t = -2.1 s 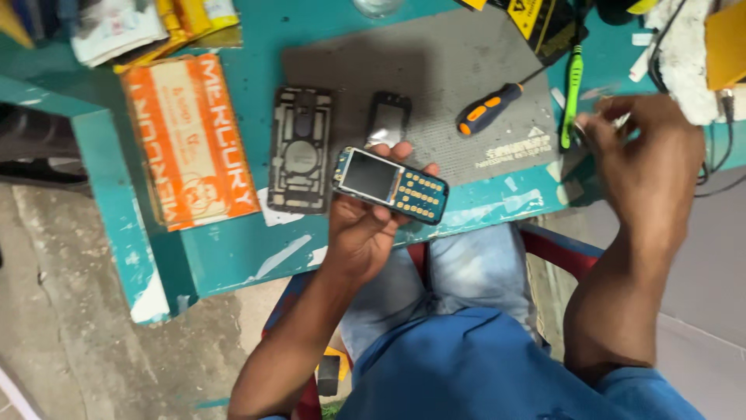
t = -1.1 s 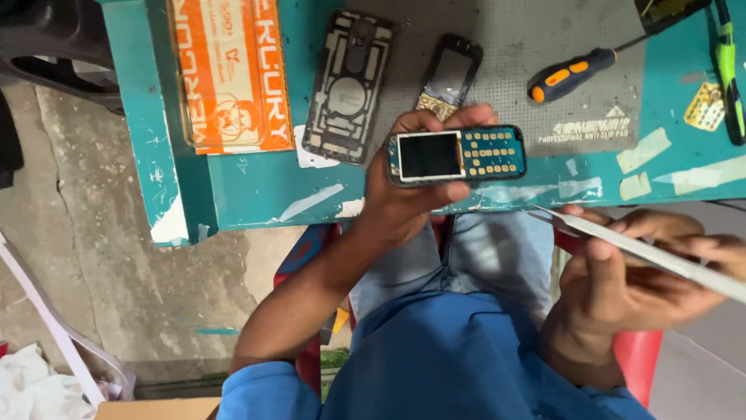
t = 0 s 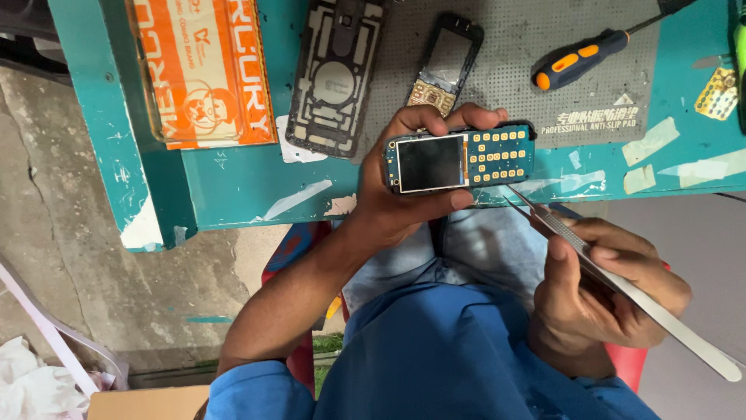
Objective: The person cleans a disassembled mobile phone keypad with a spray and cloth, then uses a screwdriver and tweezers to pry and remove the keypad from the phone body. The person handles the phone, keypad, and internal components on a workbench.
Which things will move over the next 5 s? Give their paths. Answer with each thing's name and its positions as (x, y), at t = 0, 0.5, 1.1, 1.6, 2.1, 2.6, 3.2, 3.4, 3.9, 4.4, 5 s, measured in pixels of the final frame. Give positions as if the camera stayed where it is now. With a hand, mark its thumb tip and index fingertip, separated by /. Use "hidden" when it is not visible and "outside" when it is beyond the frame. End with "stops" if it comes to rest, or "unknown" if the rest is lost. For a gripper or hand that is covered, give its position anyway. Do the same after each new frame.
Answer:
blue phone circuit board with screen: (460, 160) (463, 157) (462, 150) (460, 152) (466, 151) (468, 144) (451, 136) (441, 134) (442, 130) (448, 128) (451, 128)
black phone inner housing: (463, 166) (459, 170) (456, 165) (455, 166) (458, 180) (452, 172) (430, 163) (418, 158) (412, 154) (406, 154) (419, 150)
metal tweezers: (624, 286) (620, 274) (618, 275) (606, 273) (594, 258) (603, 239) (597, 232) (577, 237) (567, 238) (626, 191) (711, 52)
left hand: (470, 201)/(445, 140) (473, 199)/(450, 138) (469, 190)/(448, 127) (469, 194)/(446, 132) (473, 195)/(456, 132) (469, 182)/(465, 116) (454, 170)/(449, 120) (440, 162)/(445, 115) (451, 152)/(446, 122) (445, 147)/(442, 118) (447, 145)/(448, 117)
right hand: (559, 237)/(616, 255) (572, 230)/(623, 246) (570, 232)/(617, 249) (566, 226)/(613, 247) (558, 225)/(603, 241) (569, 206)/(610, 219) (555, 201)/(600, 211) (541, 198)/(590, 211) (533, 207)/(579, 216) (651, 182)/(670, 182) (634, 126)/(652, 103)

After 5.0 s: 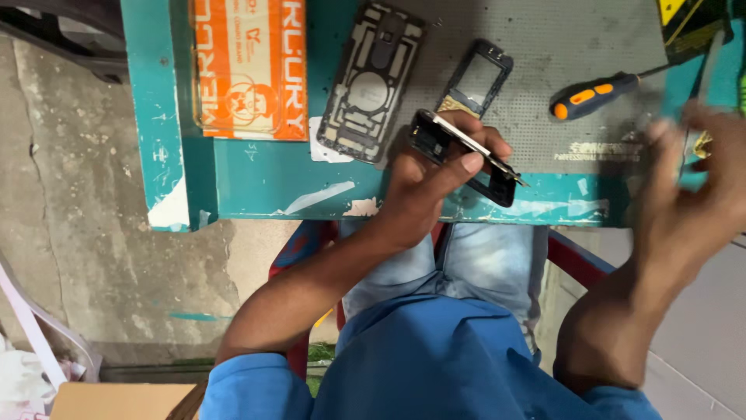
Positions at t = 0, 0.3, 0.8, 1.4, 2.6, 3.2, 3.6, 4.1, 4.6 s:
blue phone circuit board with screen: (478, 146) (478, 146) (519, 136) (631, 110) (603, 104) (587, 112) (582, 114) (579, 121) (570, 117)
black phone inner housing: (464, 160) (468, 160) (477, 169) (459, 119) outside stops
left hand: (474, 160)/(475, 135) (484, 164)/(484, 138) (493, 182)/(500, 156) (424, 103)/(469, 80) (524, 187)/(533, 148) (531, 200)/(543, 163) (532, 206)/(548, 172) (535, 204)/(552, 173) (544, 206)/(543, 169)
right hand: (638, 158)/(655, 139) (513, 200)/(540, 178) (565, 167)/(582, 165) (658, 162)/(647, 168) (645, 152)/(635, 147) (629, 157)/(623, 151) (615, 164)/(615, 156) (611, 163)/(606, 161) (604, 163)/(601, 161)

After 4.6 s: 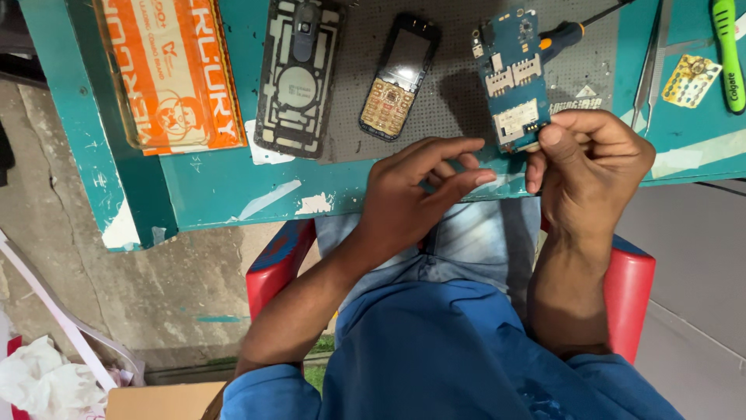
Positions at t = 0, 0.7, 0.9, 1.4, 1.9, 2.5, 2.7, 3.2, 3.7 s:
blue phone circuit board with screen: (512, 82) (511, 84) (509, 93) (489, 98) (455, 131) (303, 156) (300, 166) (305, 187) (316, 182)
phone front cover with gold keypad: (400, 76) (400, 76) (400, 76) (400, 76) (400, 76) (400, 76) (388, 82) (288, 66) (269, 74)
left hand: (485, 180)/(480, 142) (499, 167)/(481, 149) (481, 162)/(479, 147) (450, 157)/(450, 109) (463, 170)/(453, 119) (305, 188)/(302, 124) (299, 199)/(307, 134) (301, 223)/(313, 148) (316, 221)/(331, 148)
right hand: (552, 126)/(550, 124) (548, 130)/(547, 131) (546, 133)/(547, 132) (526, 133)/(532, 134) (468, 176)/(494, 164) (408, 158)/(451, 26) (393, 161)/outside (316, 136)/outside (502, 64)/outside

